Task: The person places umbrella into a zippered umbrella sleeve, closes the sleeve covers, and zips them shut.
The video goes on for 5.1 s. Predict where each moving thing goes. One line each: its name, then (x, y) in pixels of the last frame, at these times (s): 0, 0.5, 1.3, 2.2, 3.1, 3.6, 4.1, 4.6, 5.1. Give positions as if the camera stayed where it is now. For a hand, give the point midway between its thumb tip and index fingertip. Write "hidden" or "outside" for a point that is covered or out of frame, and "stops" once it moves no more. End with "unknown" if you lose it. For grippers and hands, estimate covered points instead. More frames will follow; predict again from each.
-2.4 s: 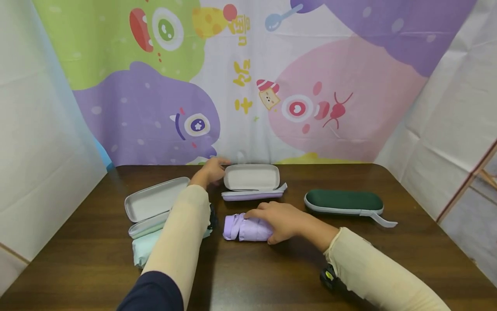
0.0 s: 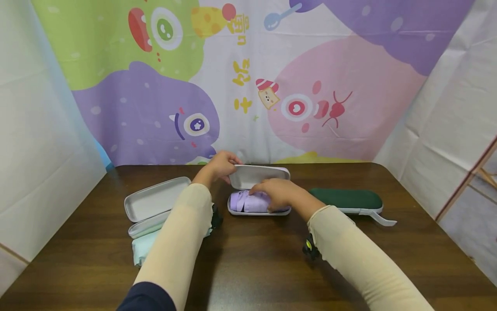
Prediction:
purple zippered umbrella case: (259, 190) (260, 191) (259, 191) (259, 193) (259, 202) (258, 203) (259, 206) (266, 201) (272, 189)
left hand: (237, 169) (238, 170) (238, 172) (237, 180) (244, 194) (245, 195) (245, 202) (252, 197) (260, 191)
right hand: (257, 200) (262, 198) (262, 198) (277, 177) (279, 203) (279, 203) (282, 205) (287, 201) (282, 196)

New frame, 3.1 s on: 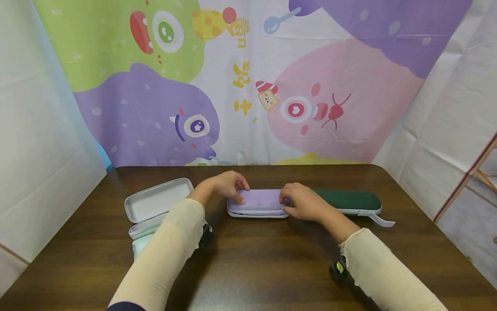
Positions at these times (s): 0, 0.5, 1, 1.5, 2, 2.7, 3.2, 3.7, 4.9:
purple zippered umbrella case: (259, 203) (258, 203) (259, 207) (266, 202) (272, 190) (285, 184) (285, 188) (277, 198) (270, 192)
left hand: (244, 195) (245, 196) (244, 203) (252, 198) (260, 192) (271, 189) (272, 190) (262, 182) (256, 178)
right hand: (278, 203) (278, 204) (281, 206) (286, 202) (282, 197) (294, 173) (296, 175) (289, 179) (289, 181)

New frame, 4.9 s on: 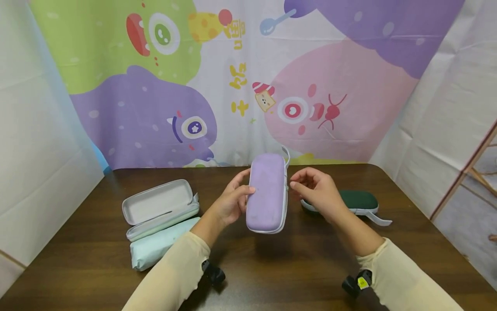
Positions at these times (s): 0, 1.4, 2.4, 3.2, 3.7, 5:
purple zippered umbrella case: (267, 193) (267, 195) (263, 193) (258, 188) (255, 185) (261, 180)
left hand: (253, 178) (252, 174) (246, 173) (241, 171) stops
right hand: (286, 182) (284, 183) (282, 187) (281, 192) (282, 192) (291, 187)

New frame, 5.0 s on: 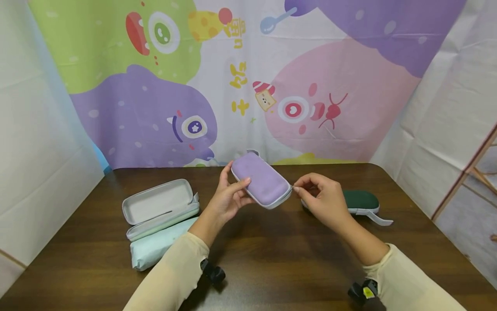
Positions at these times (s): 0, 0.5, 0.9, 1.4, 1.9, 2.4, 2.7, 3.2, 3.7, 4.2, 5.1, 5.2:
purple zippered umbrella case: (261, 180) (259, 176) (259, 175) (261, 174) (266, 173) (273, 166) (278, 167) (283, 177) (282, 200) (280, 211) (274, 199) (274, 198)
left hand: (239, 170) (238, 168) (238, 167) (240, 169) (236, 166) (232, 164) (239, 166) (242, 173) (263, 184) (265, 188) (258, 181) (257, 181)
right hand: (291, 187) (290, 191) (284, 197) (279, 200) (280, 196) (303, 181) (313, 173) (320, 169) (311, 172) (301, 175) (293, 185) (292, 186)

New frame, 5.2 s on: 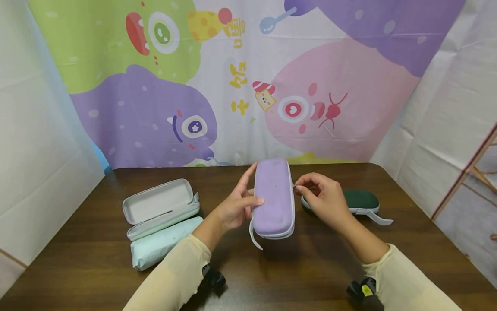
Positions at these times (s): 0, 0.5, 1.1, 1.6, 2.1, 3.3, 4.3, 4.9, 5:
purple zippered umbrella case: (273, 198) (274, 198) (270, 188) (260, 177) (258, 175) (265, 176) stops
left hand: (257, 180) (258, 181) (250, 174) (240, 169) (238, 169) (235, 172) (239, 182) stops
right hand: (292, 185) (292, 185) (289, 190) (288, 193) (285, 196) (303, 179) (299, 184) stops

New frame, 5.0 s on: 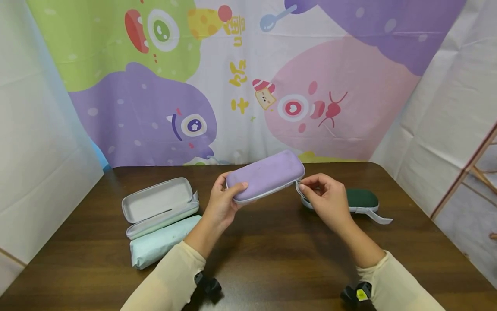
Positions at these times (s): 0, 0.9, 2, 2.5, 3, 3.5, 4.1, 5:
purple zippered umbrella case: (265, 176) (264, 178) (260, 200) stops
left hand: (240, 179) (236, 174) (236, 200) (237, 201) (237, 200) (235, 198) (225, 192) (173, 201)
right hand: (296, 183) (292, 173) (280, 198) (281, 201) (279, 199) (277, 197) (247, 211) (203, 240)

